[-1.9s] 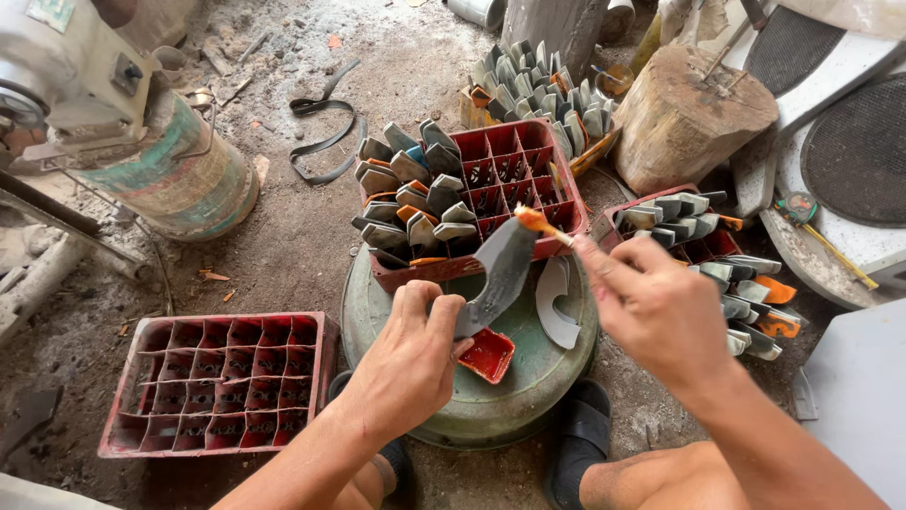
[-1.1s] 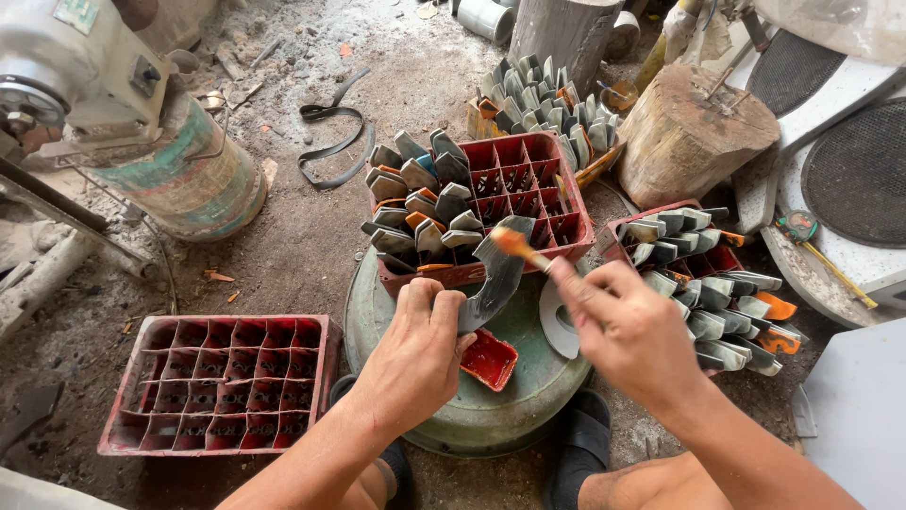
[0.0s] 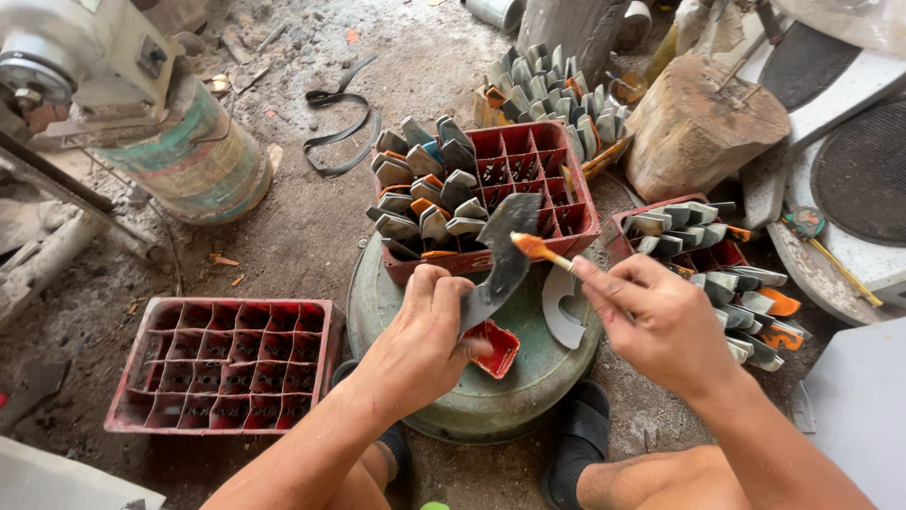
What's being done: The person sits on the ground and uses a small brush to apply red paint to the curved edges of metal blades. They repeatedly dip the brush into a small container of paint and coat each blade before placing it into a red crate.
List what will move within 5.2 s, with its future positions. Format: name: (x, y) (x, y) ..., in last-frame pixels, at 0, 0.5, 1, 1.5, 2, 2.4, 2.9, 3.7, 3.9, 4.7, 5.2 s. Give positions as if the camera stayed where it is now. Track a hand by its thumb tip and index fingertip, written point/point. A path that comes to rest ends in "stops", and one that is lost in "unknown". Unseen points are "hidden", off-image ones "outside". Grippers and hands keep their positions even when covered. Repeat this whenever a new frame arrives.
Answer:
orange-headed toothbrush: (555, 258) (541, 278) (526, 290) (498, 324) (535, 364) (528, 343) (570, 271) (501, 362) (497, 360) (487, 400) (497, 399)
dark curved blade stack: (505, 262) (496, 254) (493, 253) (500, 259) (511, 324) (475, 332) (497, 285) (445, 290) (442, 290) (442, 281) (419, 294)
small red plastic container: (493, 348) (493, 348) (493, 348) (493, 348) (493, 348) (493, 348) (493, 352) (493, 355) (488, 362) (487, 379) (493, 323)
left hand: (482, 345)/(464, 284) (452, 328)/(435, 237) (462, 324)/(430, 235) (464, 334)/(435, 238) (461, 368)/(482, 259) (482, 368)/(440, 229) (522, 367)/(523, 306) (456, 360)/(450, 318) (450, 359)/(447, 320) (446, 349)/(442, 310) (430, 330)/(427, 309)
right hand: (590, 297)/(576, 261) (582, 314)/(556, 280) (563, 327)/(539, 294) (548, 351)/(516, 324) (541, 374)/(559, 357) (536, 366)/(546, 340) (509, 337)/(548, 323) (514, 374)/(511, 364) (513, 377)/(512, 368) (496, 404)/(496, 396) (520, 405)/(511, 416)

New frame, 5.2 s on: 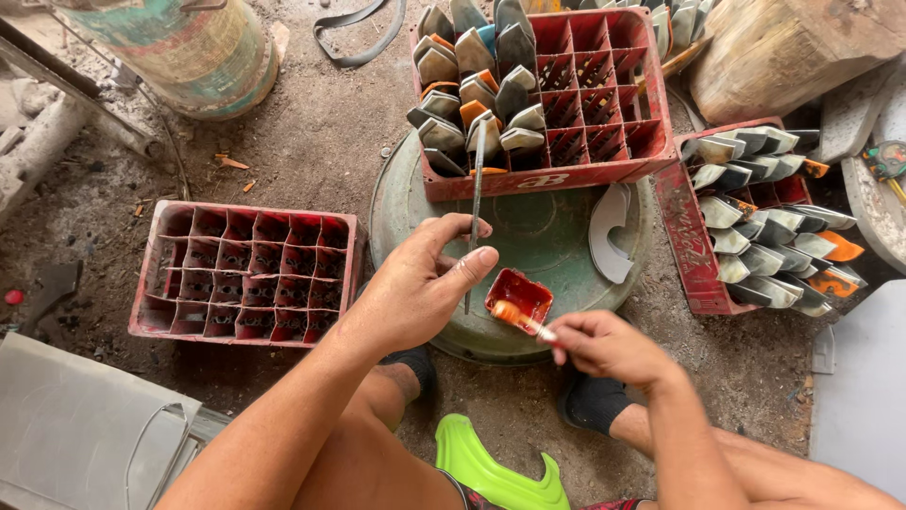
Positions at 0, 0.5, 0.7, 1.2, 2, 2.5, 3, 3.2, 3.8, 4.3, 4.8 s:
orange-headed toothbrush: (535, 327) (491, 315) (594, 225) (654, 148) (663, 145) (682, 153) (698, 162) (650, 196) (639, 211) (628, 222) (615, 238)
dark curved blade stack: (476, 213) (486, 195) (484, 219) (556, 225) (579, 211) (578, 194) (562, 209) (559, 225) (559, 235) (565, 238) (575, 223)
left hand: (490, 255)/(482, 230) (486, 254)/(497, 240) (468, 250)/(518, 245) (540, 271)/(585, 267) (568, 253)/(600, 257) (559, 248)/(609, 240) (545, 277)/(535, 232) (516, 267)/(517, 212) (510, 274)/(519, 222) (518, 276)/(524, 223) (521, 273)/(524, 221)
right hand: (560, 335)/(548, 345) (501, 320)/(499, 312) (607, 258)/(596, 239) (667, 202)/(662, 156) (685, 194)/(682, 144) (688, 212)/(689, 160) (724, 213)/(723, 168) (691, 234)/(680, 195) (687, 239)/(670, 204) (678, 258)/(656, 224) (666, 261)/(646, 224)

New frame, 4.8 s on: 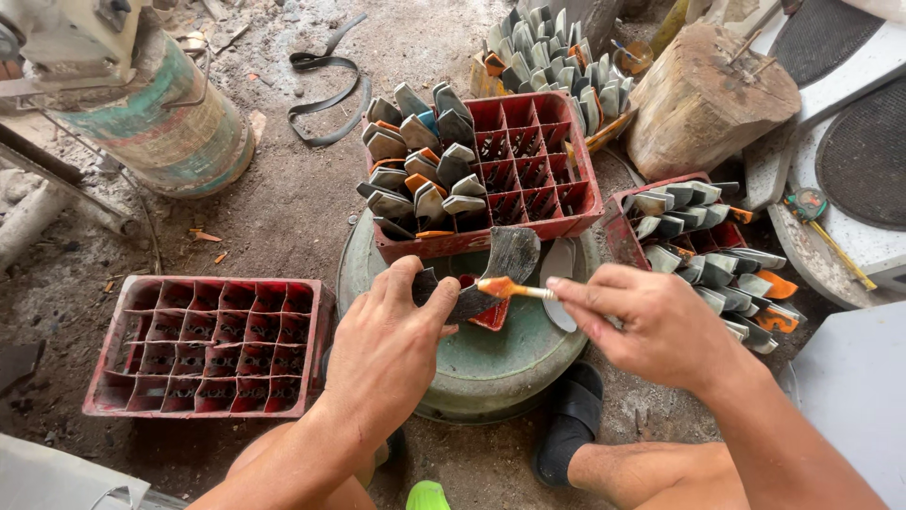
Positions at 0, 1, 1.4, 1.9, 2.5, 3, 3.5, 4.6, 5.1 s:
orange-headed toothbrush: (529, 292) (601, 196) (625, 247) (669, 231) (693, 197) (700, 209) (708, 211) (738, 233) (624, 270)
dark curved blade stack: (494, 280) (497, 280) (551, 337) (567, 319) (459, 218) (460, 201) (477, 201) (458, 227) (458, 227)
light gray curved blade stack: (553, 280) (553, 280) (553, 280) (553, 280) (553, 280) (553, 280) (553, 280) (557, 281) (558, 313)
left hand: (450, 328)/(449, 281) (442, 327)/(450, 276) (515, 392)/(530, 330) (505, 362)/(506, 274) (449, 228)/(425, 206) (480, 209)/(444, 183) (501, 212)/(473, 190) (560, 279)/(539, 276) (570, 340)/(536, 346)
right hand: (575, 309)/(554, 278) (622, 233)/(625, 200) (609, 318)/(566, 260) (666, 269)/(599, 252) (694, 218)/(644, 214) (693, 235)/(652, 224) (701, 237)/(660, 228) (727, 260)/(691, 256) (598, 300)/(594, 300)

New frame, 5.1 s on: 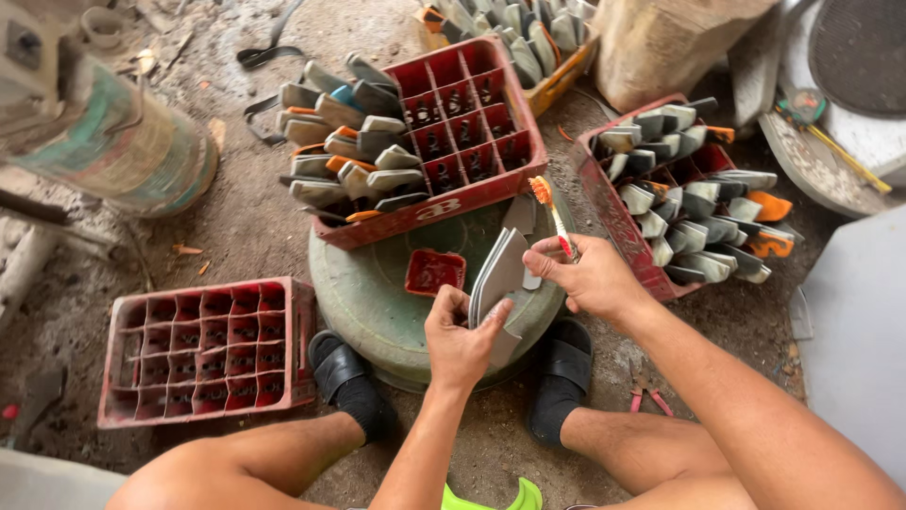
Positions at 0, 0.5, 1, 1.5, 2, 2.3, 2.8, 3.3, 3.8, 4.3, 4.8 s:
orange-headed toothbrush: (558, 222) (509, 226) (449, 262) (462, 240) (508, 247) (481, 246) (435, 271) (451, 231) (428, 261) (436, 271) (444, 274)
light gray curved blade stack: (494, 278) (469, 322) (414, 317) (368, 336) (380, 324) (420, 304) (417, 313) (411, 311) (391, 330) (408, 327) (406, 326)
mottled gray curved blade: hidden (435, 316) (446, 314) (425, 318) (487, 310) (447, 312) stops
left hand: (510, 303)/(477, 314) (403, 325)/(417, 325) (422, 328)/(414, 333) (377, 342)/(349, 336) (351, 323)/(372, 328) (408, 336)/(413, 332) (414, 347)/(417, 337) (411, 358)/(386, 326) (390, 356)/(396, 373) (402, 342)/(409, 360) (400, 341)/(409, 353)
right hand: (530, 258)/(535, 258) (487, 268)/(495, 271) (429, 311)/(437, 300) (440, 275)/(449, 279) (503, 269)/(508, 274) (461, 280)/(466, 255) (413, 315)/(417, 281) (420, 275)/(417, 251) (432, 271)/(440, 248) (449, 276)/(438, 270) (449, 274)/(450, 272)

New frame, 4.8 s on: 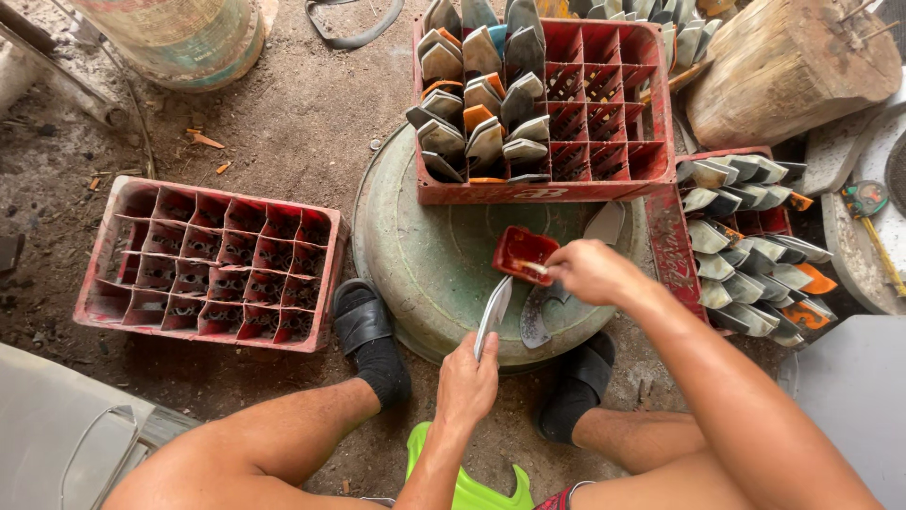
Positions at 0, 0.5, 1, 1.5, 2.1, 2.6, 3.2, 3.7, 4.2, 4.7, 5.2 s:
orange-headed toothbrush: (541, 269) (522, 272) (695, 225) (531, 350) (565, 319) (608, 299) (570, 361) (527, 400) (527, 398) (564, 329) (593, 302)
light gray curved blade stack: (493, 315) (495, 315) (454, 304) (497, 331) (496, 337) (494, 334) (492, 338) (504, 345) (509, 347) (493, 340) (494, 337)
left hand: (492, 332)/(489, 344) (496, 333)/(492, 346) (452, 335)/(473, 360) (449, 359)/(505, 380) (454, 374)/(510, 390) (447, 372)/(504, 393) (446, 371)/(507, 393) (417, 394)/(513, 392) (419, 404)/(514, 398) (430, 381)/(506, 396) (447, 378)/(506, 401)
right hand: (550, 271)/(546, 268) (540, 278)/(536, 275) (732, 256)/(704, 230) (555, 386)/(542, 349) (585, 355)/(574, 318) (623, 336)/(617, 300) (610, 386)/(589, 354) (569, 427)/(540, 401) (569, 418)/(543, 391) (585, 368)/(573, 329) (611, 344)/(605, 304)

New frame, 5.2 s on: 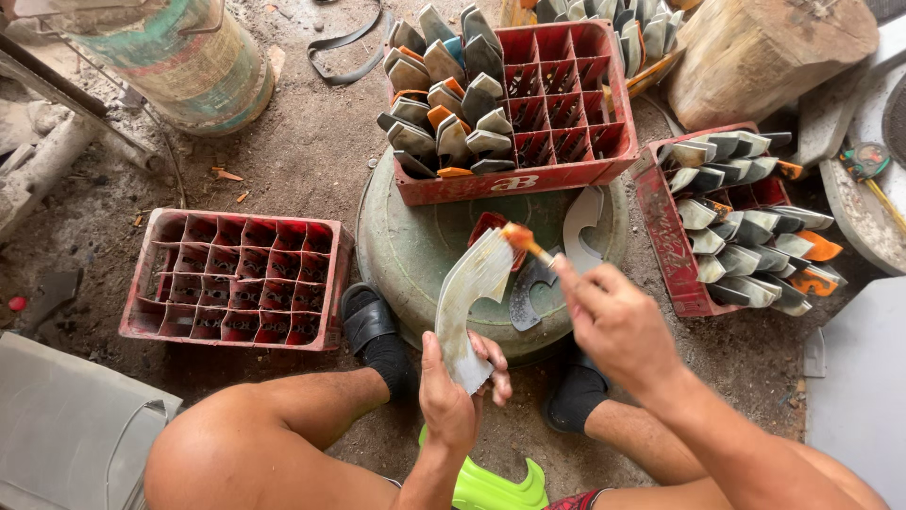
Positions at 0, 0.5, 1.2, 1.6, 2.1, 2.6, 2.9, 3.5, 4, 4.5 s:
orange-headed toothbrush: (545, 258) (570, 251) (564, 265) (576, 227) (560, 243) (537, 261) (570, 232) (535, 282) (478, 332) (478, 344)
light gray curved blade stack: (462, 299) (507, 290) (495, 279) (507, 291) (500, 287) (496, 287) (492, 285) (490, 283) (473, 267) (465, 265)
left hand: (421, 338)/(477, 357) (486, 351)/(461, 312) (479, 342)/(451, 298) (484, 358)/(459, 314) (480, 352)/(454, 310) (479, 354)/(453, 311) (476, 354)/(447, 310) (441, 338)/(446, 303) (436, 335)/(397, 258) (435, 332)/(390, 259)
right hand: (566, 295)/(555, 258) (612, 287)/(595, 257) (598, 300)/(574, 264) (616, 264)/(597, 228) (584, 287)/(568, 247) (562, 293)/(549, 260) (599, 267)/(588, 232) (575, 319)/(553, 289) (526, 359)/(494, 324) (531, 362)/(499, 333)

